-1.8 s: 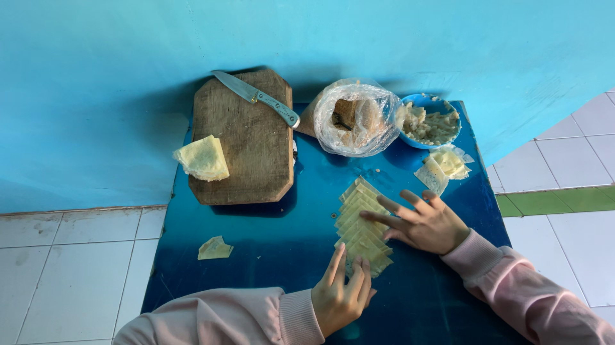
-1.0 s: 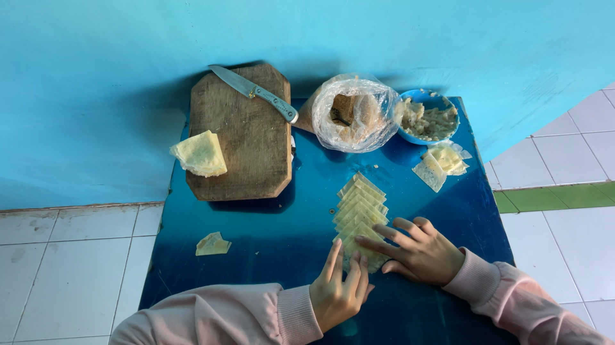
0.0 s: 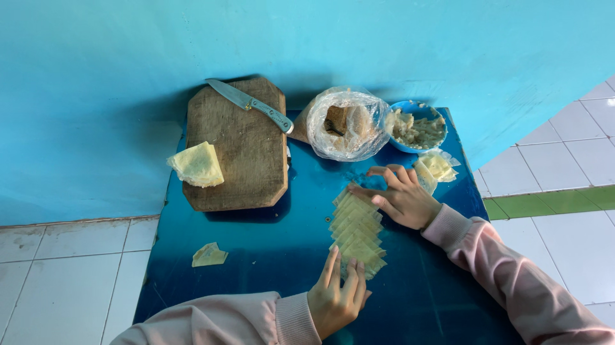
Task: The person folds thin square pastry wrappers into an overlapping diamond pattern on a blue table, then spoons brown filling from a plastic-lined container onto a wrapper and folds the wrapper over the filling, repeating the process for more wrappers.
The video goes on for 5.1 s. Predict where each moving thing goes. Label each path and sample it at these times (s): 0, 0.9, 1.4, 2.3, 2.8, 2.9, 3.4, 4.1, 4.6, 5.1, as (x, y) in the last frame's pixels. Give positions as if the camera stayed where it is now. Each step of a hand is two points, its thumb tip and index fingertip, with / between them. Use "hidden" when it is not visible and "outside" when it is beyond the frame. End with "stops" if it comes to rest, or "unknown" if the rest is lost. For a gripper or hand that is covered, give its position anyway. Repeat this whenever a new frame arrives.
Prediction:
left hand: (365, 296)/(357, 267) (367, 296)/(358, 267) (367, 296)/(358, 266) (369, 296)/(360, 266) (355, 282)/(359, 264) (358, 283)/(362, 264) (362, 281)/(362, 264) stops
right hand: (373, 202)/(353, 188) (368, 201)/(350, 180) (383, 195)/(360, 184) (378, 205)/(364, 188) (374, 157)/(384, 150) (365, 145)/(371, 135) (344, 132)/(344, 112) (326, 117)/(330, 113) (327, 131)/(333, 122) (339, 127)/(339, 115)

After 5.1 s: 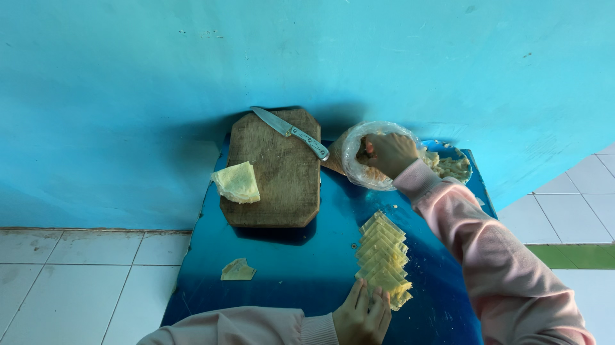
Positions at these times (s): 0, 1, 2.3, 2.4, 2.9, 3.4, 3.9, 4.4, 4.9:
small black spoon: hidden (365, 151) (379, 152) (382, 152) (402, 228) (402, 285) stops
left hand: (384, 309)/(384, 294) (383, 308)/(386, 295) (378, 306)/(375, 290) (374, 306)/(372, 291) (364, 303)/(366, 293) (368, 289)/(367, 283) (368, 289)/(367, 285) (370, 293)/(370, 286) (373, 294)/(374, 286)
right hand: (367, 158)/(368, 148) (387, 154)/(374, 141) (387, 149)/(388, 143) (393, 150)/(393, 146) (429, 229)/(423, 228) (425, 293)/(422, 283) (427, 296)/(423, 284) stops

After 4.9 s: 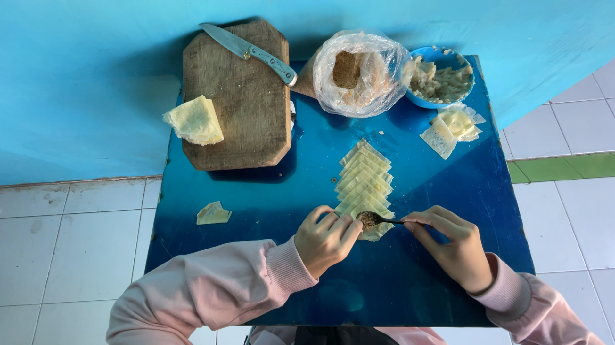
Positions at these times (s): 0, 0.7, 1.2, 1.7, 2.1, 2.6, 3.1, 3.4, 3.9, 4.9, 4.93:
small black spoon: (386, 220) (394, 208) (389, 71) (369, 68) (393, 191) (381, 222) (384, 225) (383, 226) (395, 116) (344, 79) (344, 79)
left hand: (354, 228)/(354, 221) (352, 231)/(352, 225) (353, 236)/(360, 227) (359, 238)/(362, 227) (354, 232)/(351, 227) (352, 230)/(351, 228) (352, 231)/(351, 229) (352, 231)/(352, 228) (356, 233)/(358, 227) (361, 232)/(372, 213) (360, 232)/(371, 213)
right hand: (410, 230)/(408, 218) (422, 215)/(416, 205) (410, 75)/(409, 70) (388, 66)/(389, 60) (423, 197)/(418, 188) (413, 240)/(406, 226) (414, 249)/(405, 234) (415, 248)/(406, 233) (427, 133)/(426, 124) (394, 232)/(392, 221) (394, 232)/(392, 221)

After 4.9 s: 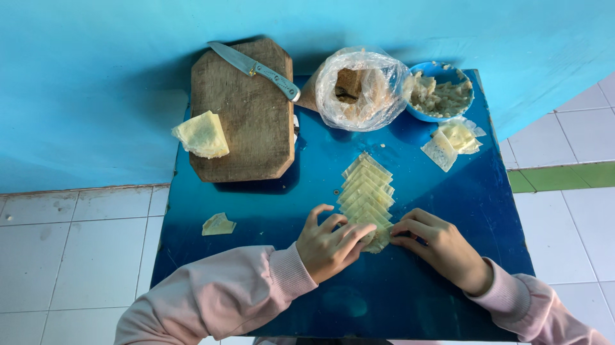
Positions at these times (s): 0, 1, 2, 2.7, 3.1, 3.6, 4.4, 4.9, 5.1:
left hand: (363, 243)/(373, 225) (356, 249)/(361, 242) (355, 248)/(364, 239) (368, 252)/(364, 236) (365, 239)/(363, 229) (362, 241)/(355, 237) (361, 235)/(348, 231) (361, 234)/(357, 228) (359, 235)/(359, 228)
right hand: (396, 243)/(394, 233) (380, 245)/(378, 228) (385, 251)/(374, 236) (378, 253)/(376, 237) (378, 245)/(375, 233) (380, 249)/(376, 235) (381, 237)/(377, 228) stops

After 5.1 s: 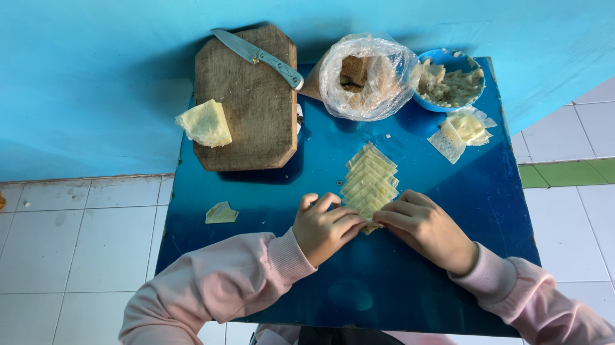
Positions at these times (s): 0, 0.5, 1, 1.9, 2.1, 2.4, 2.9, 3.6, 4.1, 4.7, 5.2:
thin square pastry wrapper: (371, 224) (371, 222) (371, 219) (370, 213) (369, 211) (371, 207) (370, 199) (369, 185) outside hidden hidden
left hand: (361, 227)/(361, 220) (360, 228)/(360, 221) (361, 224)/(358, 218) (365, 218)/(359, 212) (363, 217)/(358, 210) (368, 214)/(363, 208) (365, 205)/(360, 202) (360, 223)/(363, 187) (358, 215)/(359, 192) (348, 222)/(346, 217) (348, 222)/(347, 218)
right hand: (386, 230)/(377, 217) (382, 230)/(378, 219) (380, 222)/(378, 213) (380, 222)/(376, 209) (381, 221)/(375, 209) (379, 218)/(376, 205) (381, 211)/(372, 194) (378, 190)/(378, 178) outside/(458, 324) (412, 266)/(404, 252) (420, 226)/(415, 211)

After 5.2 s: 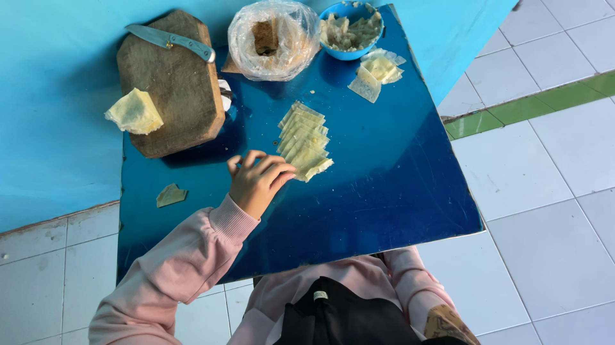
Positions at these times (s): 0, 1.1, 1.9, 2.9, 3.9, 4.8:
small black spoon: (266, 51) (266, 51) hidden (273, 29) (328, 98) (319, 160)
left hand: (293, 175)/(290, 171) (296, 170)/(299, 166) (299, 172)/(301, 165) (294, 175)/(304, 172) (299, 175)/(294, 171) (302, 173)/(294, 168)
right hand: (361, 165)/(355, 154) (323, 72)/(317, 63) (270, 35)/(271, 29) (282, 31)/(278, 21) (356, 97)/(352, 88) (347, 173)/(334, 161)

